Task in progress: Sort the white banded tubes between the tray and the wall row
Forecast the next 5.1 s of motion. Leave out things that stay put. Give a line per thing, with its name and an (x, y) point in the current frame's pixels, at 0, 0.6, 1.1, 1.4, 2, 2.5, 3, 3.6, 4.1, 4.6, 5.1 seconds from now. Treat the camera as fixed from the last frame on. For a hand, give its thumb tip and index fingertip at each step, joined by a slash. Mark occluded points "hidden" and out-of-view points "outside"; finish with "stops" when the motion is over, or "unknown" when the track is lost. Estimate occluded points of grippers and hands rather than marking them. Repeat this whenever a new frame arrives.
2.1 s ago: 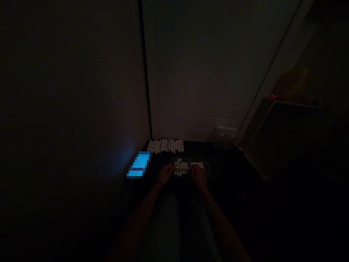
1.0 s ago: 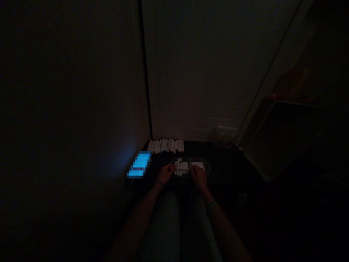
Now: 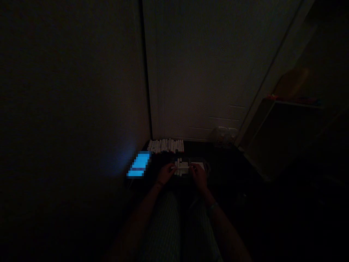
white banded tube: (182, 167) (183, 166) (186, 163) (188, 162) (181, 169) stops
left hand: (176, 168)/(176, 167) (176, 169)/(177, 164) (178, 170)/(180, 168) (178, 170)/(180, 168) (178, 172)/(181, 164) (180, 173)/(182, 165) (180, 173)/(184, 165) stops
right hand: (193, 168)/(191, 165) (194, 167)/(192, 165) (194, 167)/(192, 165) (194, 167)/(193, 165) (185, 176)/(184, 170) (185, 175)/(183, 173) (187, 173)/(184, 175) (188, 172)/(185, 173) (187, 172)/(184, 170) (187, 172)/(186, 174) (187, 172)/(186, 175)

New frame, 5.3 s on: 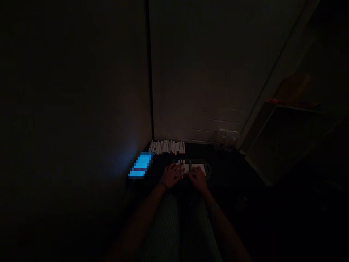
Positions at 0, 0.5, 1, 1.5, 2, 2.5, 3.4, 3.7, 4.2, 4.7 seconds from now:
left hand: (183, 175)/(185, 170) (183, 175)/(185, 169) (182, 175)/(184, 167) (182, 175)/(183, 167) stops

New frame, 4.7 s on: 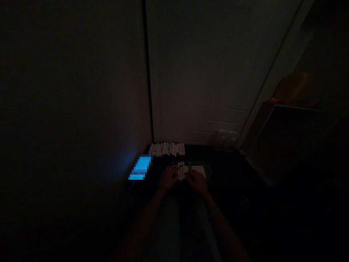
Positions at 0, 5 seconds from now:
left hand: (177, 174)/(181, 168) (169, 167)/(169, 170)

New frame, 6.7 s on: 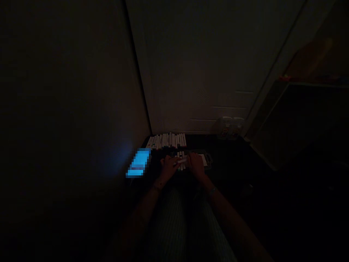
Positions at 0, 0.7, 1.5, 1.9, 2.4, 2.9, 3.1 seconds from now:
white banded tube: (182, 162) (181, 160) (184, 162) (183, 162) (181, 160) (168, 156) (171, 156)
left hand: (181, 165)/(181, 160) (174, 159)/(175, 159) (177, 161)/(177, 161) (174, 159)/(175, 158) (177, 159)/(177, 157) (172, 158)/(176, 156) (173, 158)/(177, 156)
right hand: (188, 159)/(188, 159) (192, 161)/(191, 161) (193, 160)/(194, 164) (193, 160)/(193, 162) (192, 161)/(192, 163) (185, 169)/(187, 163) (187, 167)/(189, 158)

